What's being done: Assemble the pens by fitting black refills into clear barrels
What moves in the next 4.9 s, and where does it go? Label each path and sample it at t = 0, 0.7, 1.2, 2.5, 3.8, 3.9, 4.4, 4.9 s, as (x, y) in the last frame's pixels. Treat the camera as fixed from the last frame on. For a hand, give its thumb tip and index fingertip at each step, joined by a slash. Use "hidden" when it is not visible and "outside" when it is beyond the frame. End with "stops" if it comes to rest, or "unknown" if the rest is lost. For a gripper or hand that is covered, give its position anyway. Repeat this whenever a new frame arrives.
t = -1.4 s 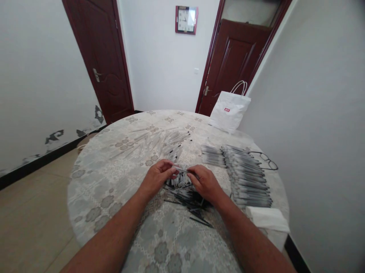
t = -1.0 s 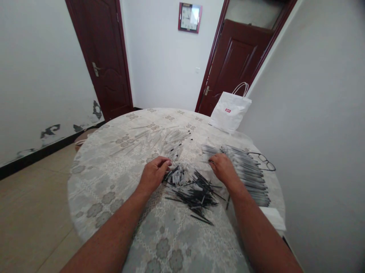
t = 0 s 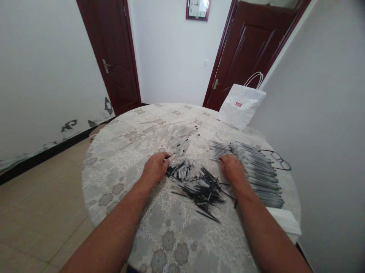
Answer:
clear pen barrel: hidden hidden hidden hidden hidden hidden (166, 153) (183, 151)
left hand: (168, 161)/(171, 158) (169, 165)/(171, 162) (170, 159)/(172, 155) (179, 149)/(177, 148) (171, 161)/(175, 153) (171, 159)/(174, 153) (167, 151)/(169, 151) (184, 151)/(187, 149)
right hand: (222, 161)/(220, 160) (211, 168)/(210, 167) (208, 167)/(208, 167) (209, 166)/(208, 168) (204, 177)/(201, 176) (202, 179)/(200, 179) (202, 177)/(198, 178) (216, 160)/(213, 155)

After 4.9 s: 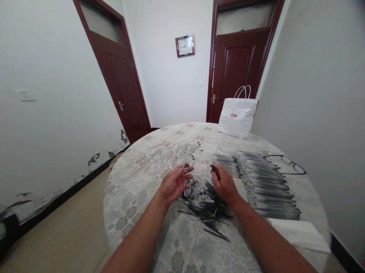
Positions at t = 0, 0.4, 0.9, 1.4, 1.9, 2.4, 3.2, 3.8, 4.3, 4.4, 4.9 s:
clear pen barrel: (182, 170) (186, 172) (187, 179) (188, 176) (187, 177) (192, 181) (176, 176) (181, 173) (183, 175) stops
black pen refill: (215, 170) (216, 170) (206, 179) (205, 177) (201, 179) (194, 182) (176, 176) (181, 173) (183, 175) stops
left hand: (183, 169)/(186, 167) (189, 173)/(190, 173) (192, 179)/(190, 176) (190, 177)/(188, 175) (192, 178)/(190, 176) (199, 183)/(200, 181) (178, 169)/(179, 172) (186, 173)/(184, 173) (190, 176)/(189, 174) stops
right hand: (214, 174)/(211, 169) (214, 172)/(212, 173) (208, 182)/(207, 180) (209, 179)/(208, 177) (202, 180)/(202, 178) (204, 179)/(197, 173) (202, 193)/(203, 196) (203, 181)/(202, 181) (199, 181)/(200, 180) stops

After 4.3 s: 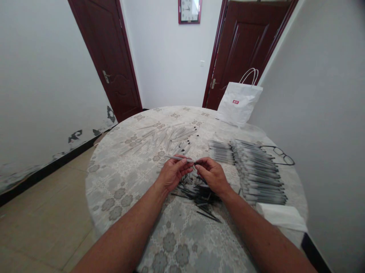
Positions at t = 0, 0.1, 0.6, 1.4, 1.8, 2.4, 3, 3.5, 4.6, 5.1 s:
clear pen barrel: (180, 159) (180, 159) (181, 159) (179, 158) (181, 159) (184, 161) (184, 162) (185, 162) stops
black pen refill: (180, 159) (180, 159) (181, 159) (179, 158) (181, 159) (184, 161) (184, 162) (185, 162) stops
right hand: (196, 166)/(197, 165) (196, 166)/(197, 165) (197, 166)/(197, 165) (200, 164)/(198, 160) (197, 166)/(197, 164) (199, 165)/(198, 170) (201, 165)/(200, 173) (200, 167)/(199, 173) (202, 166)/(203, 175) (200, 165)/(199, 167)

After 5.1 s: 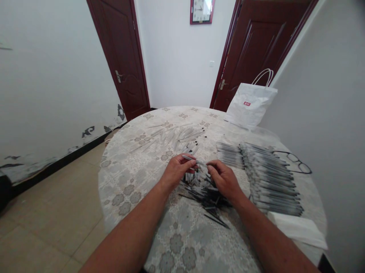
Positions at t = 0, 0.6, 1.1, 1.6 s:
clear pen barrel: (196, 161) (213, 157) (217, 158) (216, 158)
black pen refill: (196, 161) (213, 157) (217, 158) (216, 158)
small black pen end piece: (208, 165) (224, 158) stops
left hand: (196, 161)/(195, 159) (184, 165)/(185, 162) (197, 174)/(201, 171) (197, 175)/(203, 177)
right hand: (210, 167)/(208, 168) (225, 160)/(223, 157) (227, 160)/(224, 158) (228, 160)/(223, 158)

